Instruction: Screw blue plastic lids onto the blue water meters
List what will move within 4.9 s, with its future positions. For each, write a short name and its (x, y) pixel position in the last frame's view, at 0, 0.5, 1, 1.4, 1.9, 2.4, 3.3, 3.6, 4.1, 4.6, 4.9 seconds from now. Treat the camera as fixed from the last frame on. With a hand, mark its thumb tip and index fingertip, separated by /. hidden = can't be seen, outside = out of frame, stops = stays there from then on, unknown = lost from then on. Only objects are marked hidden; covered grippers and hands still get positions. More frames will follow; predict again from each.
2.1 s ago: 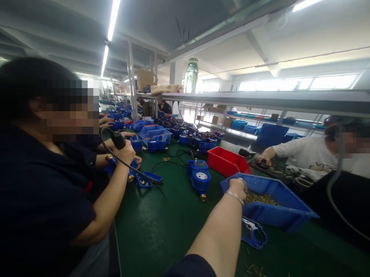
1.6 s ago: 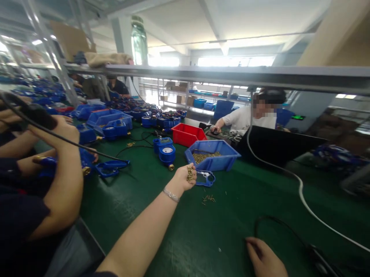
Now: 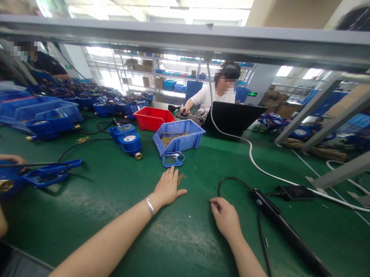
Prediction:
blue plastic lid with window: (173, 159) (173, 159) (173, 159) (173, 159) (173, 159) (174, 160) (190, 213) (188, 221) (189, 216) (188, 216) (186, 218)
left hand: (186, 191)/(177, 171) (180, 223)/(184, 194) (184, 182)/(183, 176) (189, 177)/(185, 178) (170, 142)/(168, 137) (165, 159)/(161, 161) (185, 223)/(188, 197) (185, 220)/(186, 213) (166, 185)/(164, 197) (180, 203)/(182, 202) (182, 206)/(178, 208)
right hand: (214, 204)/(209, 203) (214, 204)/(209, 203) (214, 204)/(209, 203) (214, 204)/(209, 203) (214, 204)/(209, 203) (214, 205)/(209, 204) (202, 196)/(196, 194) (196, 199)/(192, 197) (203, 198)/(199, 196) (202, 201)/(198, 196) (199, 202)/(195, 198)

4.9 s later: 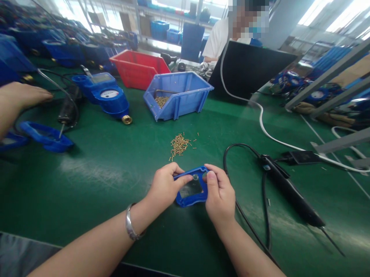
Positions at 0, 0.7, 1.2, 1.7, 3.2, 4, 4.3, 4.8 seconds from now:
blue plastic lid with window: (192, 186) (195, 184) (192, 188) (194, 186) (193, 195) stops
left hand: (189, 175)/(184, 178) (166, 154)/(165, 145) (199, 188)/(188, 179) (186, 187)/(185, 156) (191, 206)/(194, 182) (173, 158)/(170, 150) (190, 172)/(200, 176) (194, 182)/(203, 177)
right hand: (211, 172)/(204, 166) (217, 166)/(208, 165) (205, 174)/(198, 168) (214, 168)/(206, 166) (205, 173)/(196, 170) (210, 169)/(201, 167) stops

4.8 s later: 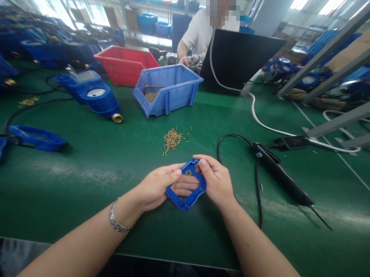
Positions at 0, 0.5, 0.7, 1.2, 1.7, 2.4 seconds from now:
blue plastic lid with window: (186, 185) (202, 170) (203, 171) (190, 179) (187, 187) (185, 189)
left hand: (185, 172)/(195, 167) (176, 161)/(179, 159) (175, 164)/(171, 144) (184, 176)/(190, 167) (191, 191)/(181, 181) (189, 184)/(185, 168)
right hand: (200, 160)/(192, 159) (218, 149)/(211, 148) (220, 149)/(212, 148) (204, 158)/(198, 155) (194, 163)/(187, 161) (195, 165)/(188, 162)

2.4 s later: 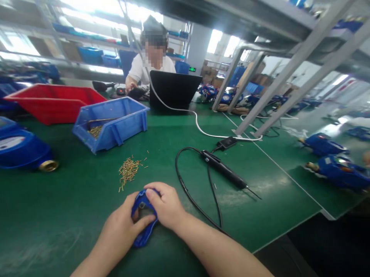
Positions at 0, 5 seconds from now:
blue plastic lid with window: (144, 218) (143, 203)
left hand: (148, 210)/(143, 194) (133, 192)/(136, 183)
right hand: (148, 190)/(142, 189) (137, 213)/(149, 174)

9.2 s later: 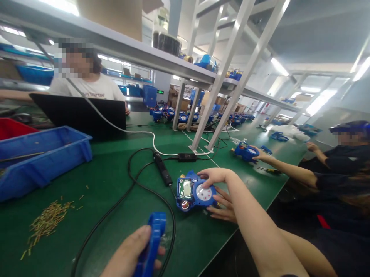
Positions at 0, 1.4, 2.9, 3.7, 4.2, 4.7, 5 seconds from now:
blue plastic lid with window: (151, 246) hidden hidden outside stops
blue water meter with exposed display: (197, 192) outside outside outside outside stops
right hand: (204, 186)/(196, 174) outside/(25, 260) outside/(56, 241) outside/(44, 231) outside/(41, 232) outside/(39, 232) outside/(36, 233)

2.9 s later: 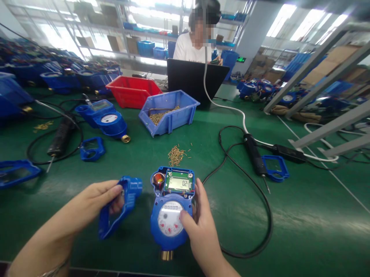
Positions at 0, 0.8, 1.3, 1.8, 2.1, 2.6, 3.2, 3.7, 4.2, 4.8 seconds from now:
blue plastic lid with window: (119, 206) (127, 191) stops
left hand: (129, 184)/(121, 200) (174, 191)/(169, 170) (172, 192)/(168, 172) stops
right hand: (182, 211)/(196, 180) (186, 189)/(190, 169) (186, 187)/(190, 169) (186, 186)/(190, 169) (185, 188)/(189, 169) (185, 189)/(188, 170) (186, 187)/(187, 168) (184, 184)/(181, 171) stops

